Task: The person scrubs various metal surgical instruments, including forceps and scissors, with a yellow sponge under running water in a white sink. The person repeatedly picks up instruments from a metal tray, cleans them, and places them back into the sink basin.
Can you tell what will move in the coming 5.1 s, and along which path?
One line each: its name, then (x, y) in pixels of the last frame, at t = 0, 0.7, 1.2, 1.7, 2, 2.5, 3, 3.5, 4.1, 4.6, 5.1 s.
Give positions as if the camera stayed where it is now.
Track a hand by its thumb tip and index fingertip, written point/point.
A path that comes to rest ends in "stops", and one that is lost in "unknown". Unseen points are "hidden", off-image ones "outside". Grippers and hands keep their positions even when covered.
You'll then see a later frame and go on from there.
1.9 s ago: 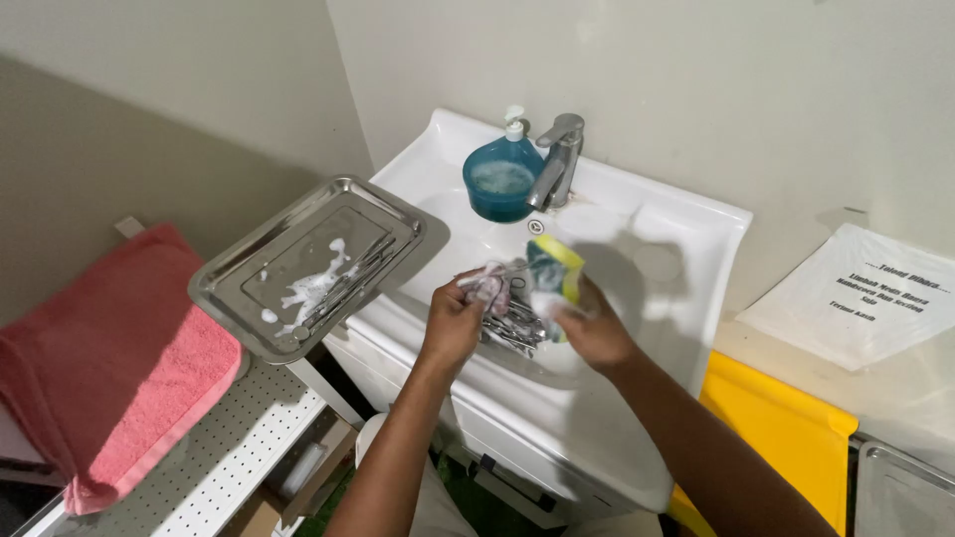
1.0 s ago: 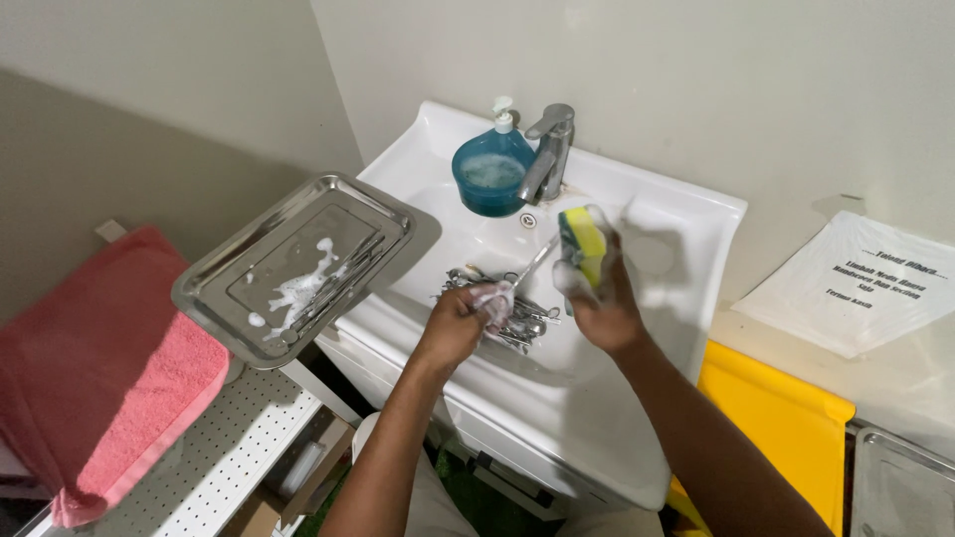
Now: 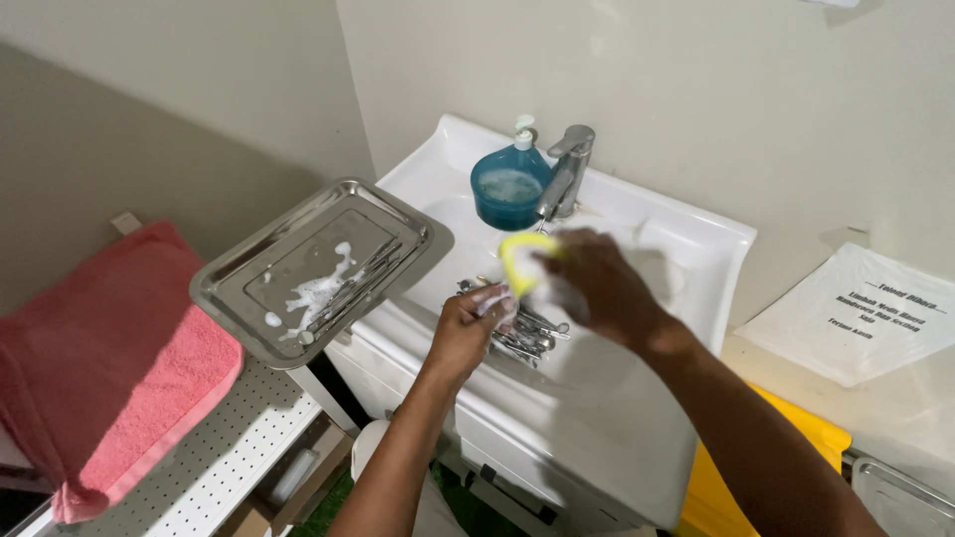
yellow and green sponge: (530, 258) (520, 301) (516, 299) (523, 275) (526, 257) (515, 296) (530, 276) (559, 233) (567, 222) (584, 210) (575, 235)
bunch of thin metal dental probes: (509, 294) (512, 274) (512, 273) (500, 293) (503, 290) (508, 265) (504, 298) (517, 280) (524, 289) (526, 291) (529, 302)
left hand: (511, 304)/(513, 288) (500, 303)/(502, 285) (502, 311)/(507, 286) (502, 303)/(506, 286) (503, 301)/(503, 288) (496, 305)/(501, 279) (507, 307)/(514, 289) (511, 307)/(516, 289) (515, 312)/(518, 295) (520, 319)/(525, 298) (523, 324)/(533, 314)
right hand: (541, 298)/(526, 256) (544, 330)/(511, 304) (538, 317)/(504, 307) (547, 301)/(522, 278) (541, 293)/(527, 252) (544, 330)/(519, 287) (552, 288)/(526, 277) (572, 272)/(556, 250) (576, 252)/(548, 240) (586, 248)/(565, 228) (605, 257)/(577, 242)

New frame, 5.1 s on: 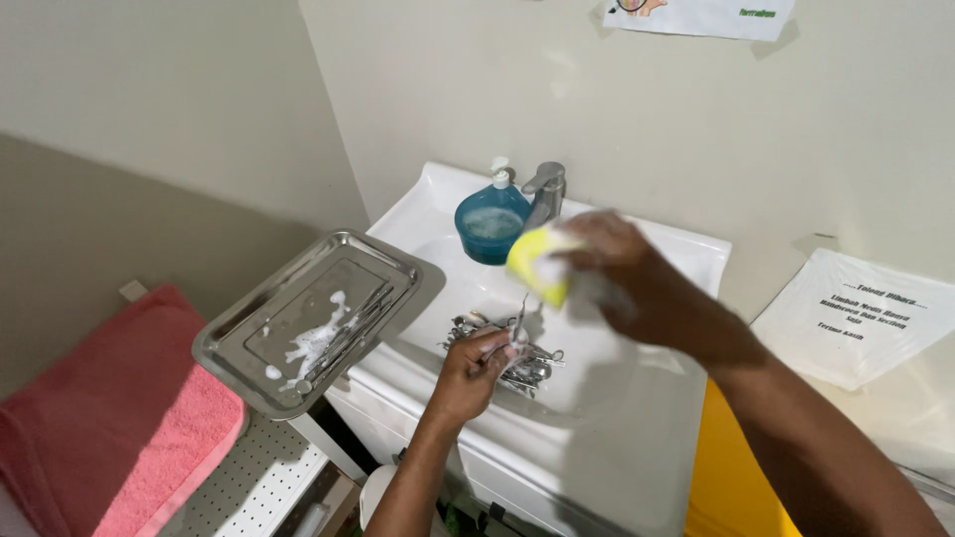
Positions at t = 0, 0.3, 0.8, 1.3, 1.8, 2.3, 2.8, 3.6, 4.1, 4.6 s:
yellow and green sponge: (543, 263) (568, 235) (533, 275) (526, 276) (518, 283) (509, 297) stops
bunch of thin metal dental probes: (516, 328) (516, 325) (489, 345) (494, 350) hidden hidden hidden hidden hidden hidden
left hand: (512, 350)/(522, 340) (511, 346)/(517, 332) (460, 343)/(456, 342) (457, 342)/(458, 346) (468, 343)/(471, 344) (409, 310)/(412, 305) (370, 348)/(355, 334) (357, 357)/(337, 347) (373, 353)/(346, 341) (365, 342)/(354, 336)
right hand: (574, 280)/(545, 268) (585, 267)/(552, 246) (550, 308)/(544, 268) (546, 307)/(536, 271) (530, 310)/(531, 267) (521, 318)/(522, 275) (515, 314)/(517, 274) (516, 313)/(512, 277) (515, 316)/(517, 283) (517, 321)/(521, 277)

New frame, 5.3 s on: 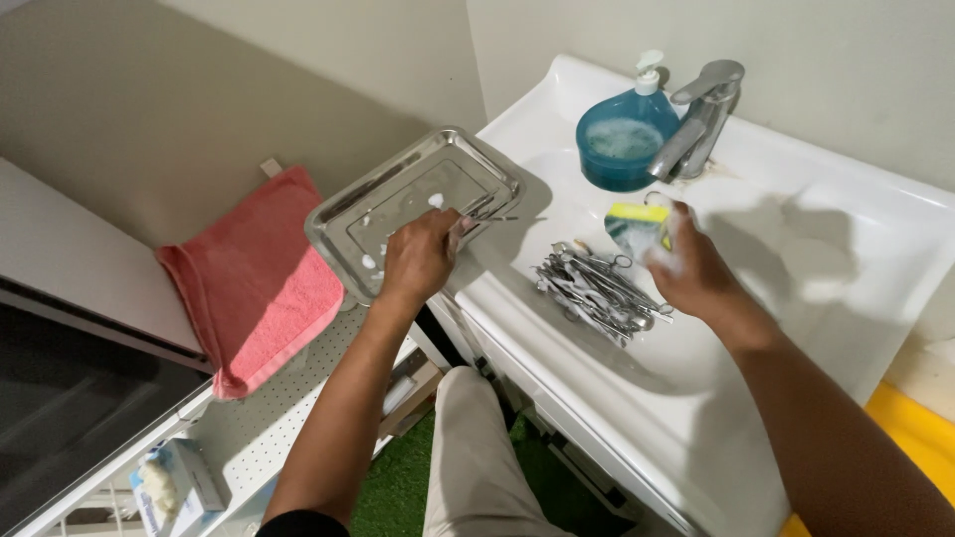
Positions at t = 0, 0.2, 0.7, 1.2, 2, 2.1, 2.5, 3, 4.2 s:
yellow and green sponge: (639, 230) (639, 229) (594, 283) (624, 237) (643, 204) (643, 203) (592, 279) (652, 231) (609, 301)
bunch of thin metal dental probes: (475, 221) (502, 233) (553, 229) (566, 229) (570, 233) (569, 236) (611, 244) (612, 279) (617, 251)
left hand: (462, 224)/(459, 224) (497, 226)/(482, 241) (565, 223)/(551, 236) (569, 229)/(586, 234) (563, 274)/(567, 243) (565, 272)/(569, 245) (577, 296)/(590, 279) (602, 306)/(614, 284) (596, 319)/(605, 299)
right hand: (649, 248)/(667, 203) (633, 272)/(636, 225) (611, 316)/(589, 269) (635, 281)/(628, 236) (656, 260)/(671, 202) (656, 263)/(655, 216) (628, 304)/(579, 292) (665, 266)/(635, 237) (652, 341)/(588, 314)

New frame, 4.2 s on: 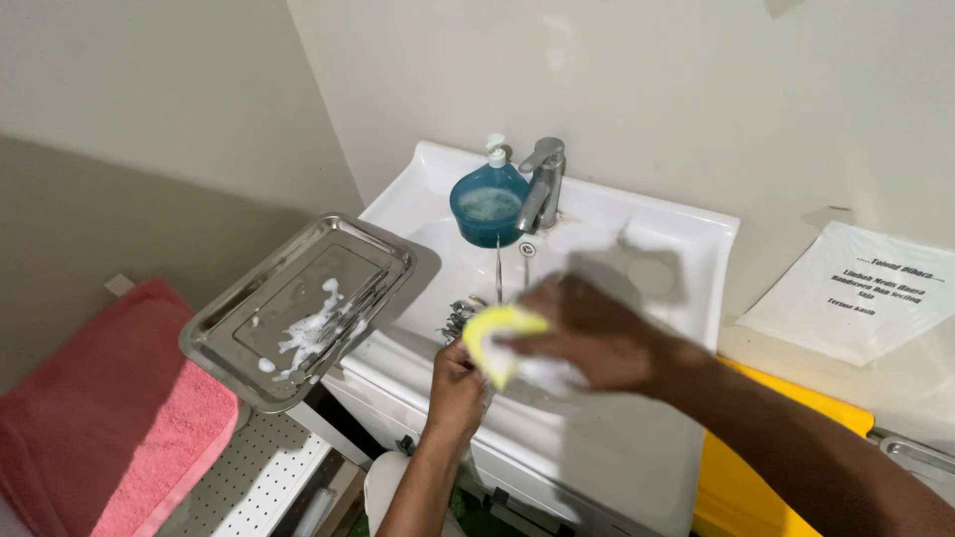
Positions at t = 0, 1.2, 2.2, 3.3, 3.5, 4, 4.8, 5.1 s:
yellow and green sponge: (504, 339) (509, 334) (582, 211) (524, 331) (525, 339) (540, 330) (521, 288) (510, 313)
bunch of thin metal dental probes: (501, 297) (509, 294) (511, 311) (496, 310) (493, 309) (507, 322) (502, 318) (495, 347)
left hand: (500, 360)/(503, 341) (500, 355)/(501, 336) (511, 352)/(516, 338) (506, 357)/(507, 330) (504, 350)/(502, 319) (513, 345)/(519, 323) (508, 340)/(514, 331) (511, 347)/(516, 329)
right hand: (547, 364)/(490, 354) (537, 352)/(503, 350) (582, 259)/(572, 214) (555, 357)/(519, 333) (557, 364)/(518, 340) (570, 368)/(532, 336) (526, 323)/(524, 293) (524, 337)/(497, 324)

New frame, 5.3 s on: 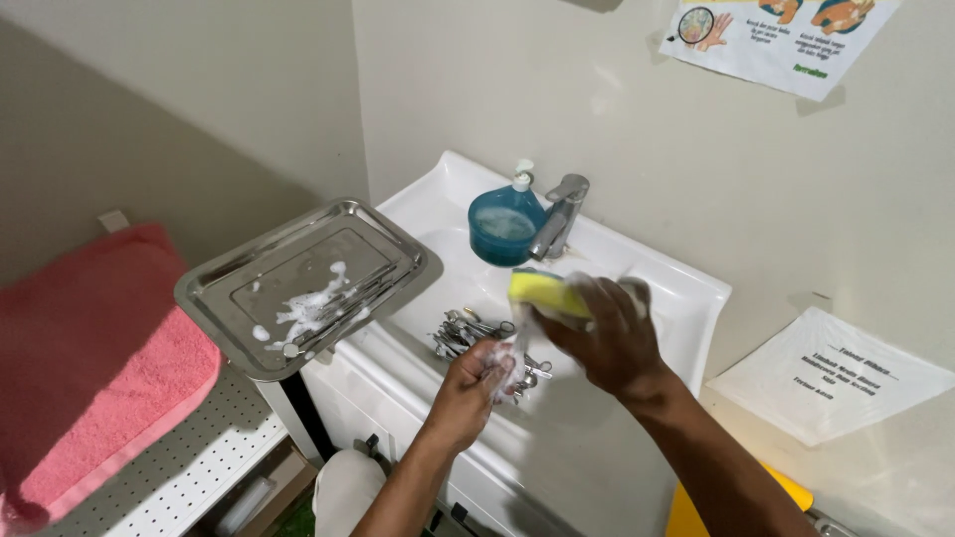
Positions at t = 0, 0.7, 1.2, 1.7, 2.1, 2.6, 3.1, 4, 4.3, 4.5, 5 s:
yellow and green sponge: (549, 297) (553, 330) (534, 370) (558, 344) (554, 355) (618, 272) (527, 362) (567, 356) (580, 348) (594, 338) (580, 324)
bunch of thin metal dental probes: (516, 337) (506, 361) (495, 384) (497, 365) (499, 349) (501, 330) (487, 322) (502, 335) (507, 333) (528, 336) (543, 358)
left hand: (512, 362)/(520, 357) (510, 365)/(515, 358) (513, 378)/(521, 357) (500, 347)/(514, 328) (517, 351)/(531, 333) (506, 345)/(516, 330) (491, 335)/(494, 324) (506, 336)/(507, 331) (506, 340)/(510, 332) (505, 338)/(517, 339) (529, 371)/(538, 368)
right hand: (548, 316)/(535, 303) (543, 347)/(560, 338) (536, 370)/(540, 376) (573, 408)/(568, 338) (573, 404)/(552, 360) (614, 323)/(632, 283) (528, 407)/(525, 338) (569, 368)/(542, 346) (587, 361)/(558, 332) (586, 353)/(566, 328) (571, 368)/(586, 305)

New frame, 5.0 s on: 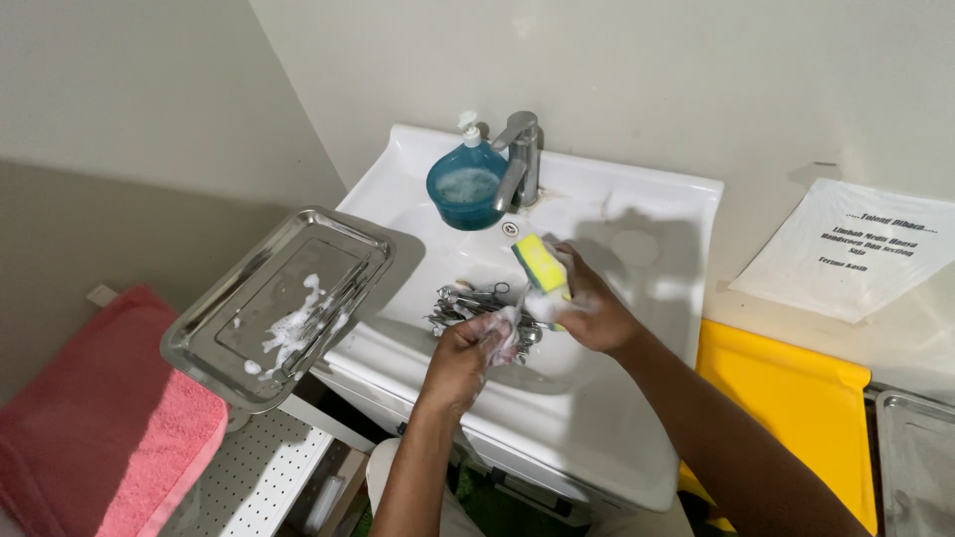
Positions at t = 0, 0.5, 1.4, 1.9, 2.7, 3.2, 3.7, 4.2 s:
yellow and green sponge: (542, 268) (514, 305) (528, 246) (551, 217) (506, 271) (524, 193) (489, 265) (478, 267)
bunch of thin metal dental probes: (516, 312) (517, 280) (512, 305) (505, 292) (496, 309) (486, 296) (471, 319) hidden
left hand: (506, 328)/(515, 323) (499, 340)/(511, 319) (503, 337)/(518, 320) (504, 338)/(511, 318) (493, 329)/(494, 311) (446, 312)/(459, 300) (431, 323)/(429, 326) (365, 292)/(368, 279)
right hand: (544, 315)/(543, 248) (555, 335)/(501, 311) (546, 300)/(535, 239) (565, 258)/(539, 212) (526, 300)/(495, 281) (532, 236)/(524, 178) (504, 299)/(491, 254) (497, 300)/(479, 257)

